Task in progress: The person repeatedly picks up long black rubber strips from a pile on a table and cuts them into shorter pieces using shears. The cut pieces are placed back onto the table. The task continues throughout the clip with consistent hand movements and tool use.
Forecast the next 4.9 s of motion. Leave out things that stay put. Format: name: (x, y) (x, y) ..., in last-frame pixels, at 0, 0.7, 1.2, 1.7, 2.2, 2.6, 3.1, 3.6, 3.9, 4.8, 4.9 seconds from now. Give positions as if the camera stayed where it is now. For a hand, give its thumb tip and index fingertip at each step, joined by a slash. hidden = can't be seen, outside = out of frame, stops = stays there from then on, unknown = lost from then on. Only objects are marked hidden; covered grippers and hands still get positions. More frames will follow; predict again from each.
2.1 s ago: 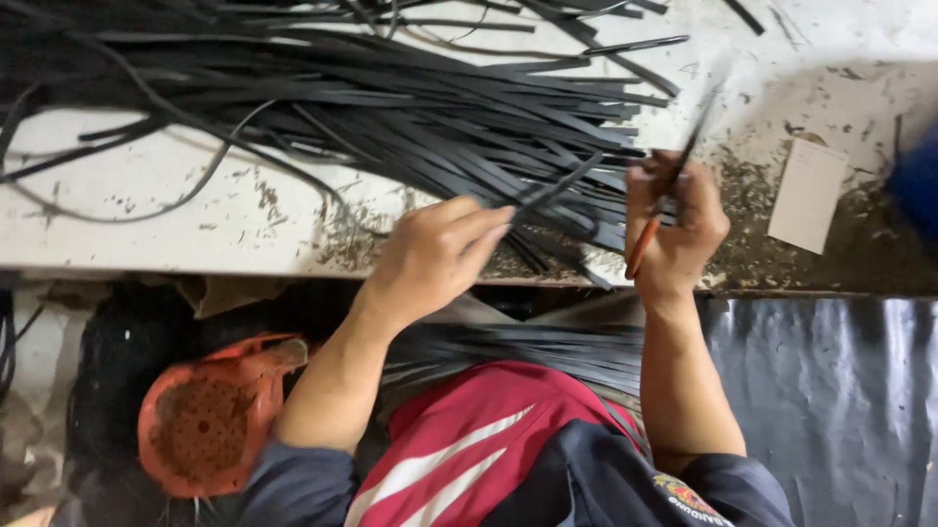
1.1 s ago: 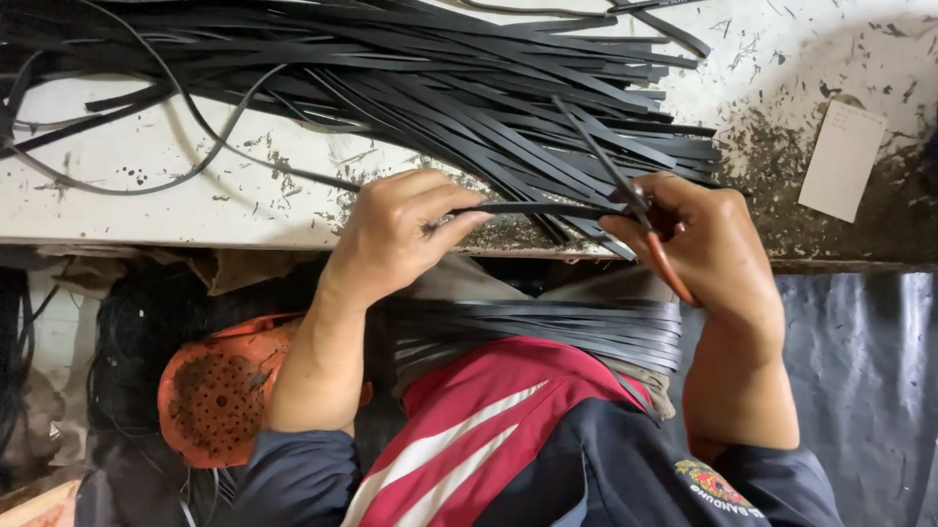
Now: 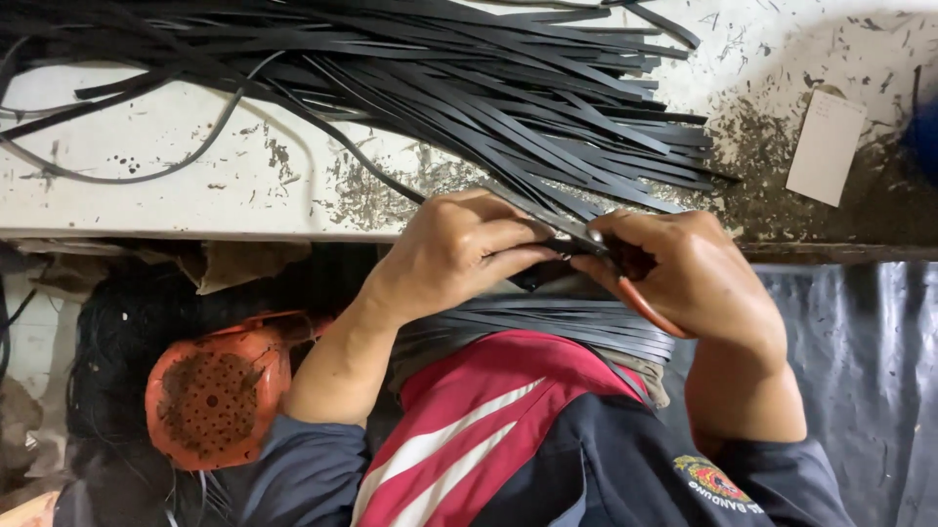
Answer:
orange-handled shears: (598, 246) (617, 251) (588, 256) (604, 239) (616, 218) (581, 237) (582, 240) (617, 233) (621, 232) (638, 231) (636, 233)
long black rubber strip: (542, 246) (541, 248) (554, 254) (547, 234) (553, 224) (556, 241) (550, 240) (522, 215) (518, 204) (536, 215) (534, 218)
left hand: (548, 257)/(548, 234) (541, 261)/(535, 244) (552, 255)/(547, 250) (525, 235)/(527, 230) (532, 233)/(537, 227) (559, 246)/(559, 239) (545, 239)/(546, 236) (468, 215)/(469, 206) (471, 217)/(469, 208) (496, 220)/(487, 178) (493, 223)/(482, 179)
right hand: (581, 262)/(591, 235) (601, 268)/(621, 258) (584, 279)/(581, 247) (598, 265)/(596, 236) (604, 239)/(612, 202) (567, 262)/(562, 232) (575, 263)/(571, 234) (608, 254)/(609, 228) (614, 253)/(616, 224) (626, 254)/(635, 250) (624, 260)/(643, 261)

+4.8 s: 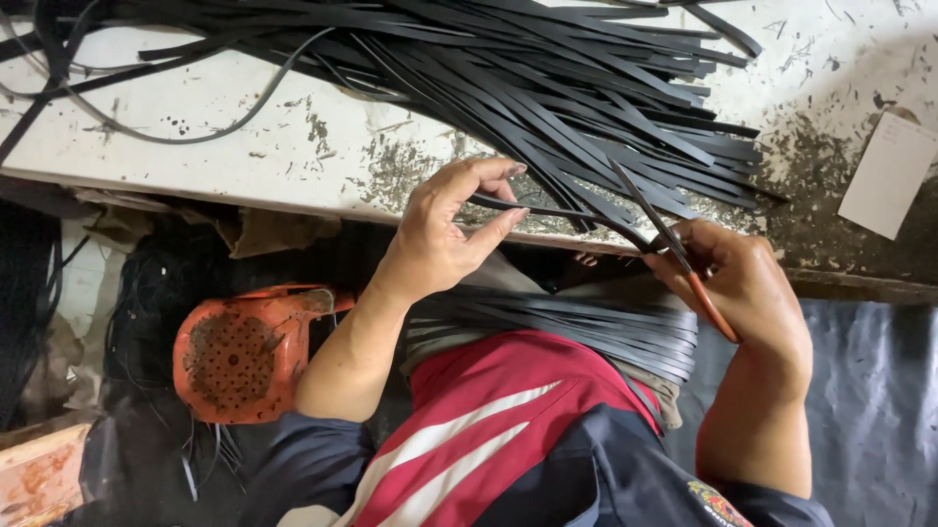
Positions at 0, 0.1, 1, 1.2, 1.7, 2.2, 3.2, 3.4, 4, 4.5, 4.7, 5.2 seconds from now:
orange-handled shears: (668, 242) (666, 244) (554, 325) (532, 348) (541, 350) (550, 344) (584, 264) (577, 234) (614, 168) (694, 106) (740, 113) (710, 148)
long black rubber strip: (564, 214) (561, 217) (530, 323) (515, 351) (505, 354) (520, 351) hidden hidden hidden hidden hidden hidden
long black rubber strip: hidden hidden hidden hidden hidden hidden hidden hidden (498, 6) (506, 120) (498, 151) (591, 161)
left hand: (522, 214)/(518, 170) (519, 217)/(512, 171) (523, 335)/(518, 319) (515, 364)/(515, 342) (484, 371)/(480, 349) (499, 355)/(497, 350) (410, 101)/(411, 92) (430, 31)/(431, 20) (502, 18)/(491, 12) (496, 124)/(516, 111) (478, 160)/(508, 138) (589, 164)/(623, 137)
right hand: (653, 264)/(663, 261) (650, 270)/(670, 274) (553, 348)/(552, 317) (531, 371)/(534, 345) (546, 378)/(545, 345) (556, 374)/(556, 339) (567, 289)/(587, 257) (557, 258)/(578, 224) (584, 182)/(602, 170) (660, 105)/(657, 96) (705, 108)/(715, 100) (656, 154)/(665, 149)

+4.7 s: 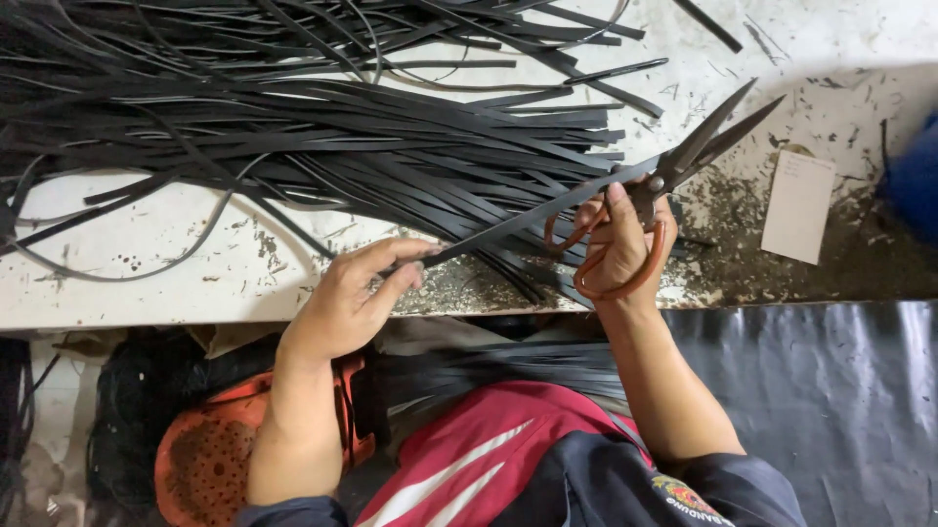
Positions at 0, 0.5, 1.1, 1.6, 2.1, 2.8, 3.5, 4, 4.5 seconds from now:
orange-handled shears: (646, 190) (628, 223) (683, 214) (573, 264) (575, 276) (565, 284) (556, 334) (600, 334) (567, 350)
long black rubber strip: (432, 259) (521, 254) (484, 261) (494, 283) (492, 288) (489, 291) (480, 332) (450, 325) (490, 360)
left hand: (414, 273)/(437, 251) (514, 267)/(539, 239) (467, 276)/(490, 255) (485, 289)/(494, 282) (475, 295)/(483, 291) (467, 305)/(469, 297) (468, 345)/(457, 331) (392, 343)/(376, 332) (464, 374)/(457, 362)
right hand: (615, 189)/(623, 180) (581, 233)/(589, 227) (627, 208)/(642, 201) (546, 277)/(558, 251) (554, 287)/(560, 263) (545, 307)/(550, 270) (533, 360)/(547, 319) (578, 349)/(598, 321) (549, 369)/(561, 340)

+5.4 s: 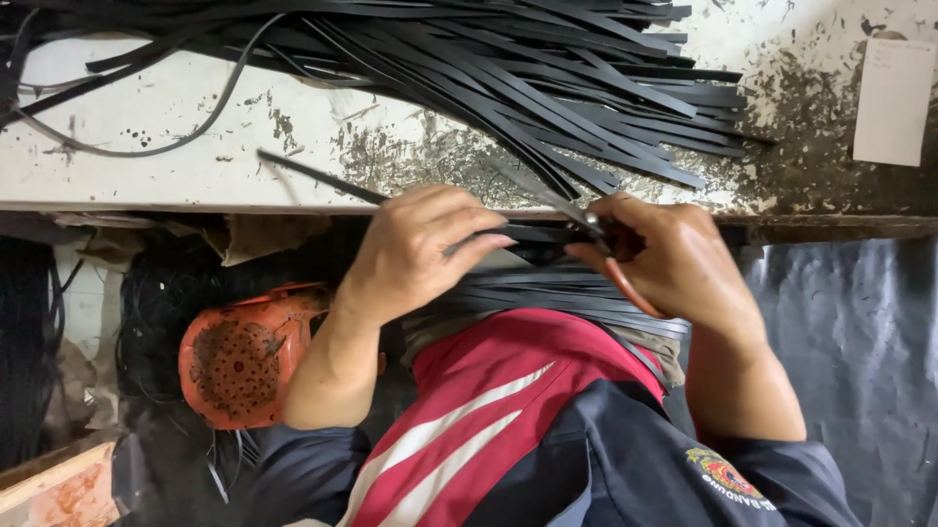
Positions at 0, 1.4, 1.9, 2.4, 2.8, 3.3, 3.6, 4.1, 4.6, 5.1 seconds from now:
orange-handled shears: (594, 228) (630, 222) (623, 232) (657, 258) (603, 313) (590, 320) (554, 268) (539, 226) (599, 169) (674, 174)
long black rubber strip: (528, 233) (515, 218) (548, 231) (514, 260) (537, 318) (515, 325) hidden hidden hidden hidden
long black rubber strip: (199, 130) (199, 130) (199, 130) (199, 130) (199, 130) (199, 130) (199, 130) (297, 89) (493, 253) (550, 267)
left hand: (512, 239)/(500, 226) (473, 228)/(449, 200) (527, 244)/(526, 224) (427, 268)/(419, 251) (491, 322)/(491, 305) (442, 328)/(440, 291) (365, 151)/(360, 138) (303, 75)/(311, 75) (490, 264)/(497, 256) (533, 282)/(554, 277)
right hand: (574, 251)/(591, 219) (609, 244)/(628, 220) (605, 255)/(620, 229) (640, 288)/(662, 251) (606, 343)/(609, 306) (591, 353)/(594, 315) (543, 304)/(564, 269) (514, 247)/(528, 222) (565, 176)/(565, 163) (637, 171)/(645, 165)

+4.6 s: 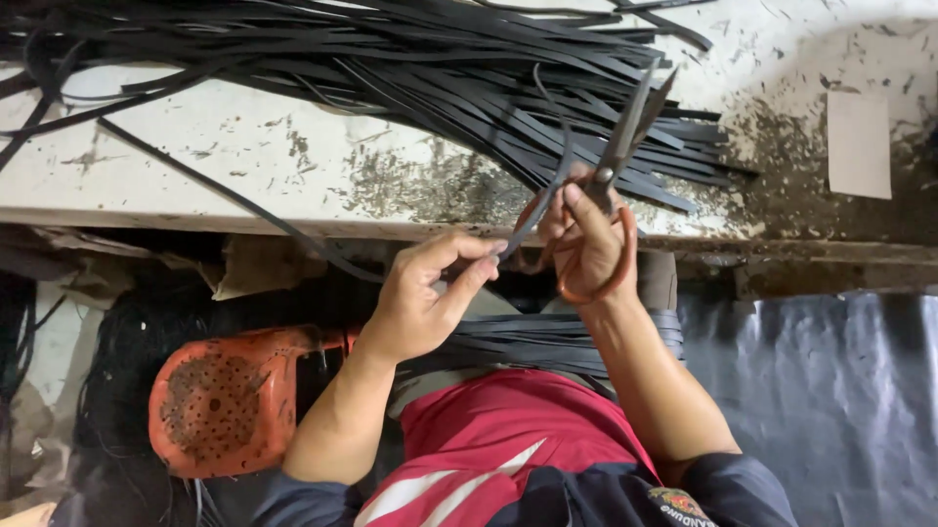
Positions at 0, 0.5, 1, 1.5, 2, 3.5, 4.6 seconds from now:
orange-handled shears: (601, 183) (672, 188) (724, 201) (748, 212) (774, 218) (644, 294) (645, 297)
long black rubber strip: (501, 252) (559, 266) (573, 252) (578, 231) (538, 232) (523, 275) (521, 278)
left hand: (498, 260)/(505, 252) (541, 279)/(563, 273) (545, 261)/(569, 250) (553, 245)/(571, 238) (521, 243)/(520, 238) (542, 294)/(533, 255) (546, 301)/(542, 260)
right hand: (569, 188)/(568, 178) (636, 185)/(643, 181) (688, 190)/(676, 190) (708, 206)/(710, 207) (728, 206)/(742, 204) (627, 331)/(636, 274) (620, 325)/(643, 273)

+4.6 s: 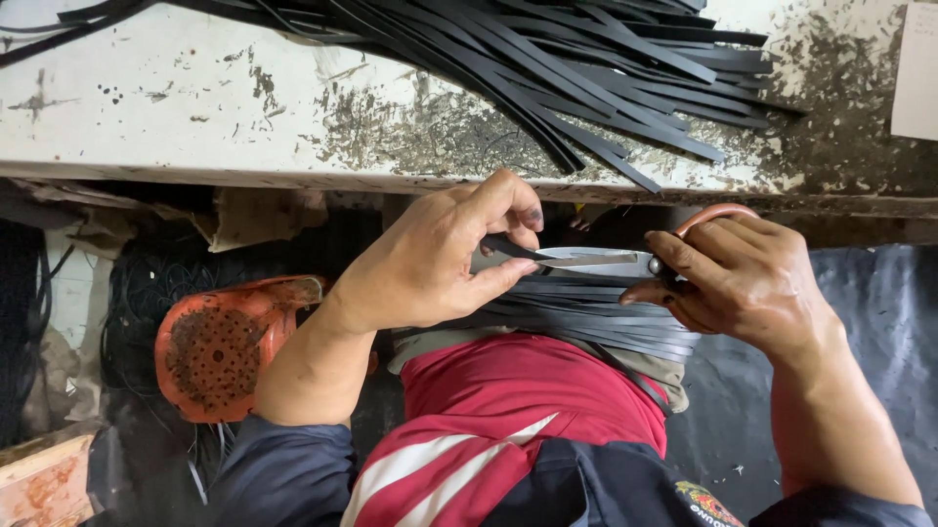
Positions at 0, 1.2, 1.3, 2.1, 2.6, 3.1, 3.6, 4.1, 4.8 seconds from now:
orange-handled shears: (652, 265) (656, 182) (655, 177) (608, 165) (636, 153) (701, 170) (701, 154) (680, 176) (662, 173)
long black rubber strip: (506, 246) (504, 155) (504, 148) (524, 162) (542, 150) (555, 146) (574, 148) (483, 120) (480, 122)
left hand: (535, 272)/(529, 226) (536, 183)/(524, 129) (535, 179)/(524, 120) (570, 165)/(578, 141) (568, 151)/(580, 132) (509, 133)/(499, 116) (527, 131)/(495, 105) (541, 147)/(544, 118) (538, 159)/(537, 111)
right hand: (622, 295)/(652, 237) (627, 216)/(658, 155) (626, 212)/(657, 147) (572, 197)/(580, 156) (606, 186)/(600, 154) (642, 190)/(656, 187) (650, 171)/(659, 172) (638, 208)/(660, 153) (623, 210)/(663, 148)

